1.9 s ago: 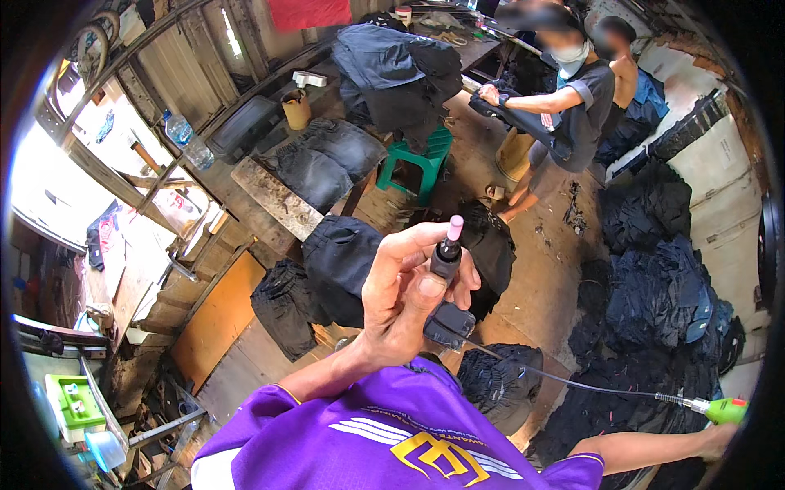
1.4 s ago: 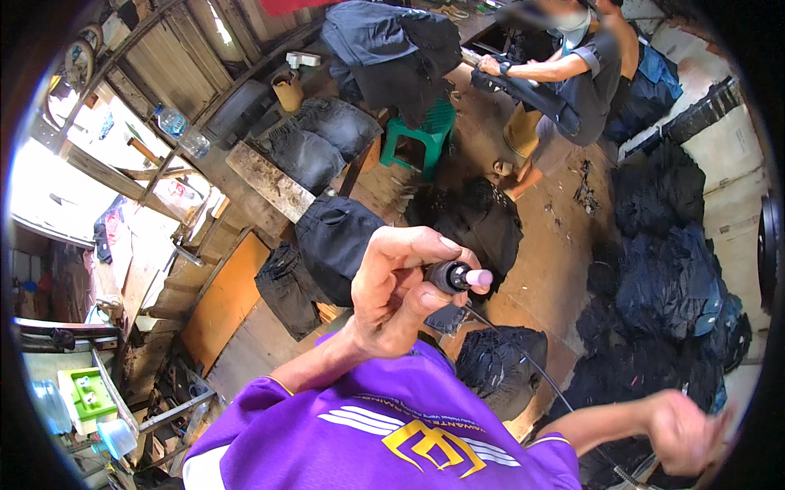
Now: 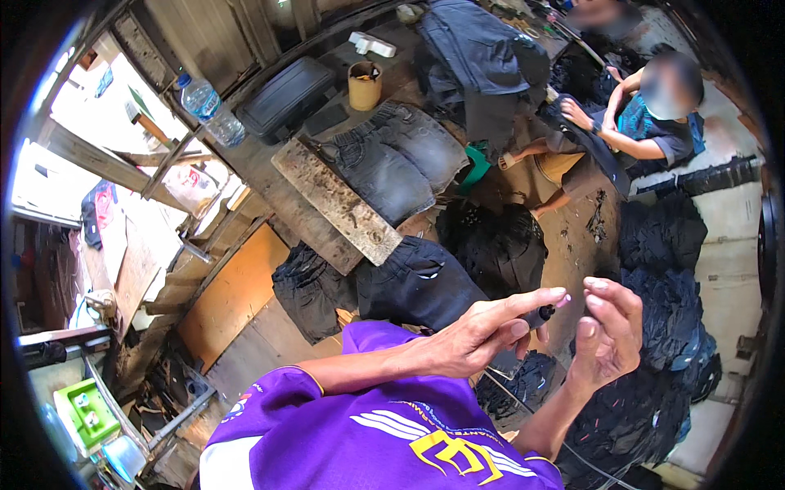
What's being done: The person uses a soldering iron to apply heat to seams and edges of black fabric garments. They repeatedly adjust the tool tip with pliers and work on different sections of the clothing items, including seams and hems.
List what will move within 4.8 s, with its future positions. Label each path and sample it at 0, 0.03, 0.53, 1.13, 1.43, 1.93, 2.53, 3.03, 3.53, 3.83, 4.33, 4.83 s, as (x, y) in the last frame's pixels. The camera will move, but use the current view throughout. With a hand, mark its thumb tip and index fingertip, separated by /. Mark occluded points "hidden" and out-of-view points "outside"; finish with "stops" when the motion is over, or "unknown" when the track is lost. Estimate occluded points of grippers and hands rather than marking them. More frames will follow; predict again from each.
black rotary tool handpiece with pink tip: (540, 315) (533, 308) (435, 250) (348, 234) (342, 218) (465, 236) (577, 348) (604, 363) (599, 363) (594, 364) stops
pliers with black and yellow handles: hidden hidden hidden hidden (333, 130) (533, 208) (609, 348) (635, 355) (638, 355) (634, 355) stops
left hand: (529, 328)/(557, 281) (524, 320)/(552, 273) (435, 261)/(444, 218) (348, 241)/(340, 209) (340, 230)/(333, 190) (456, 256)/(466, 203) (566, 360)/(586, 325) (597, 376)/(616, 339) (595, 375)/(613, 343) stops
right hand: (583, 314)/(592, 298) (585, 296)/(592, 281) (388, 168)/(387, 163) (326, 152)/(332, 140) (343, 112)/(342, 120) (514, 221)/(520, 201) (588, 346)/(606, 338) (626, 347)/(648, 347) (631, 343)/(652, 348) (626, 344)/(646, 350) (622, 342)/(644, 350) (619, 343)/(643, 351)

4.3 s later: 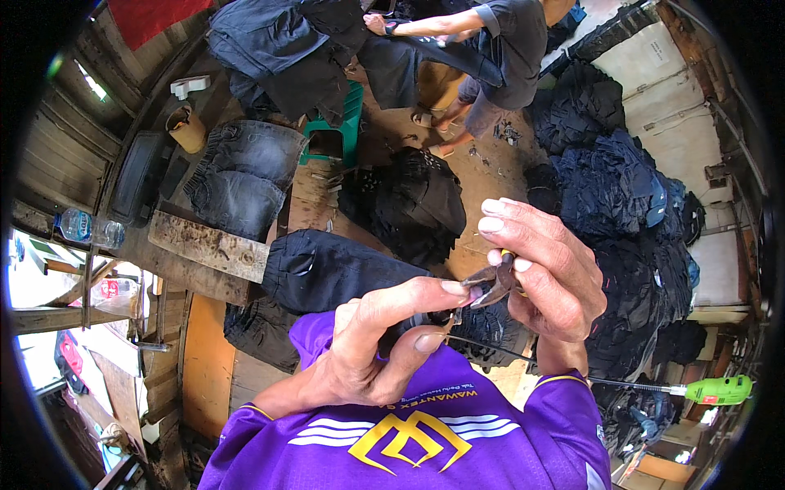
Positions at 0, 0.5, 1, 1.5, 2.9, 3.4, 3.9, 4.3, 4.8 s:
black rotary tool handpiece with pink tip: (420, 321) (419, 319) (411, 310) (414, 304) (197, 314) (169, 323) (163, 323) (149, 326) (140, 316)
pliers with black and yellow handles: (505, 277) (505, 276) (507, 264) (510, 269) (243, 205) (178, 281) (156, 283) (144, 288) (148, 277)
left hand: (436, 331)/(436, 286) (439, 332)/(443, 286) (436, 315)/(444, 271) (436, 310)/(447, 265) (221, 314)/(172, 280) (201, 325)/(134, 289) (191, 329)/(138, 294) (171, 332)/(125, 297) (160, 325)/(119, 288)
right hand: (485, 262)/(516, 265) (484, 265)/(516, 266) (477, 268)/(512, 257) (486, 283)/(513, 265) (242, 217)/(249, 206) (184, 287)/(167, 269) (167, 297)/(145, 276) (158, 293)/(130, 281) (159, 287)/(137, 270)

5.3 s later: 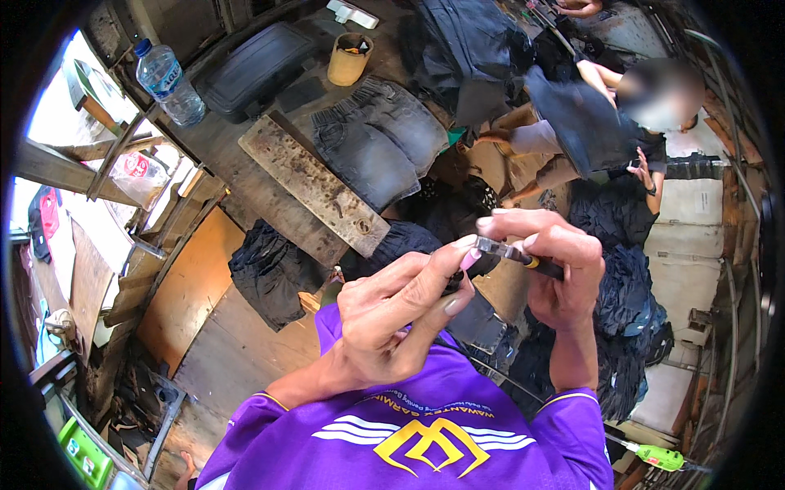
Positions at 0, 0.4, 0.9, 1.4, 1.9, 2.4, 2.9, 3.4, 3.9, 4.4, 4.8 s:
black rotary tool handpiece with pink tip: (453, 282) (498, 297) (523, 322) (539, 326) (539, 318) (541, 310) (540, 299) (503, 254) (413, 241) (484, 257) (487, 245)
pliers with black and yellow handles: (520, 256) (549, 267) (588, 314) (592, 322) (593, 318) (590, 313) (609, 282) (437, 161) hidden hidden hidden
left hand: (455, 299)/(467, 241) (498, 309)/(520, 264) (542, 337)/(565, 311) (551, 338)/(582, 320) (549, 329)/(583, 313) (553, 324)/(585, 305) (549, 311)/(579, 293) (503, 256)/(494, 206) (387, 219)/(407, 207) (491, 229)/(496, 212) (491, 227)/(493, 218)
right hand: (506, 264)/(521, 242) (516, 281)/(547, 262) (570, 294)/(603, 301) (580, 307)/(600, 314) (571, 312)/(600, 305) (568, 302)/(598, 302) (582, 271)/(602, 275) (428, 165)/(436, 166) (381, 153)/(377, 144) (662, 372)/(669, 374) (670, 455)/(663, 474)

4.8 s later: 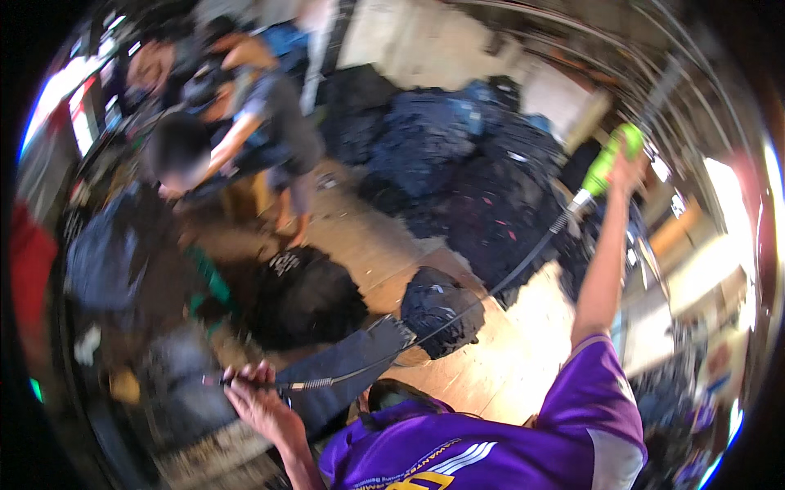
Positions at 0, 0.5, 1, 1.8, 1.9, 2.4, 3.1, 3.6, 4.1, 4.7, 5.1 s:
black rotary tool handpiece with pink tip: (251, 383) (283, 421) (318, 408) (377, 331) (372, 329) (357, 345) (367, 321) (384, 335) (392, 347) (391, 344) (381, 336)
black shorts: (321, 380) (321, 380) (321, 380) (321, 380) (321, 380) (315, 393) (339, 383) (340, 375) (346, 376) stops
left hand: (231, 382)/(231, 366) (259, 428)/(260, 415) (301, 414)/(299, 406) (367, 345)/(368, 343) (351, 366)/(341, 365) (288, 410)/(261, 408) (321, 365)/(297, 354) (326, 334)/(319, 335) stops
right hand: (620, 133)/(640, 142) (607, 108)/(624, 127) unknown

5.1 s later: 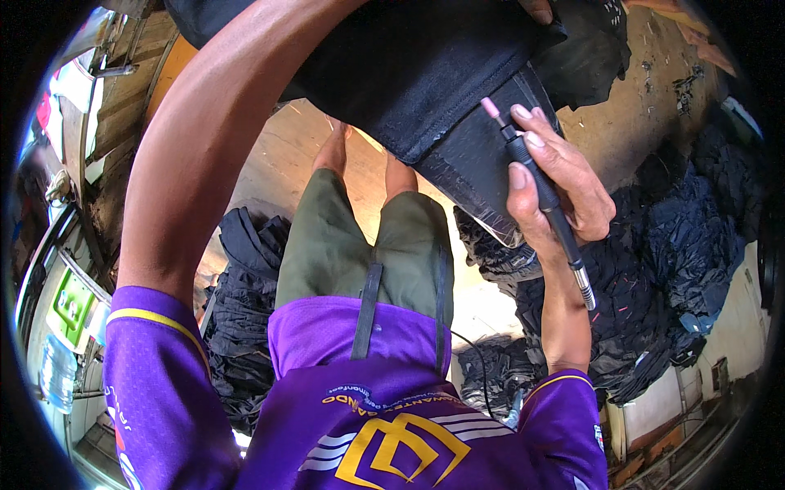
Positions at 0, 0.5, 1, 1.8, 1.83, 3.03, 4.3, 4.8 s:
black rotary tool handpiece with pink tip: (540, 186) (517, 193) (535, 183) (527, 206) (529, 205) (590, 430) hidden hidden
black shorts: (411, 67) (413, 59) (413, 59) (418, 74) (418, 74) (175, 31) stops
left hand: (537, 13)/outside (536, 10)/outside (536, 10)/outside (540, 18)/outside (538, 15)/outside (367, 225)/(402, 200) unknown
right hand: (513, 162)/(527, 132) (488, 173)/(499, 143) (505, 154)/(522, 129) (497, 177)/(512, 147) (499, 170)/(515, 141) (623, 434)/(643, 388) unknown

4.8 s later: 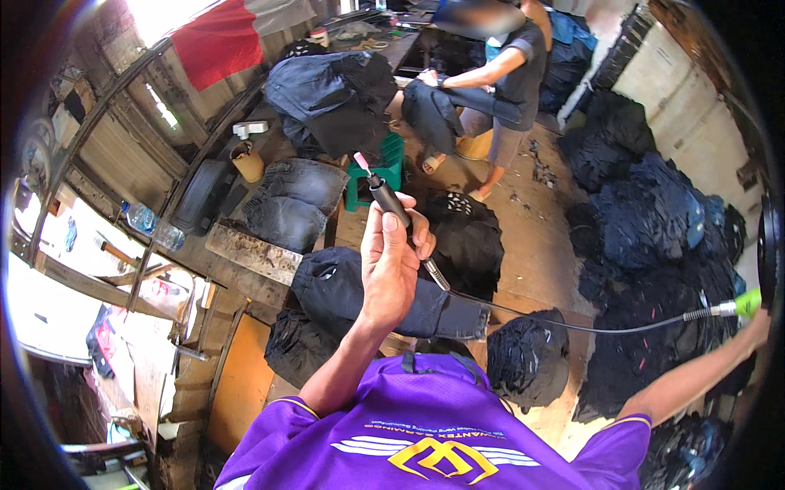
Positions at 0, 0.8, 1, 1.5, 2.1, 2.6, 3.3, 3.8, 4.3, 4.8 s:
black rotary tool handpiece with pink tip: (396, 213) (388, 168) (343, 184) (247, 211) (228, 224) (238, 193) (353, 164) (389, 188) (374, 194) (370, 200)
pliers with black and yellow handles: hidden hidden hidden hidden (237, 230) (238, 196) (416, 139) (461, 155) (461, 167) (458, 168)
left hand: (383, 217)/(409, 201) (380, 171)/(402, 168) (334, 187)/(356, 177) (240, 219)/(245, 202) (222, 227)/(227, 219) (230, 199)/(238, 189) (365, 177)/(357, 144) (420, 201)/(400, 160) (425, 202)/(397, 167) (414, 206)/(388, 168)

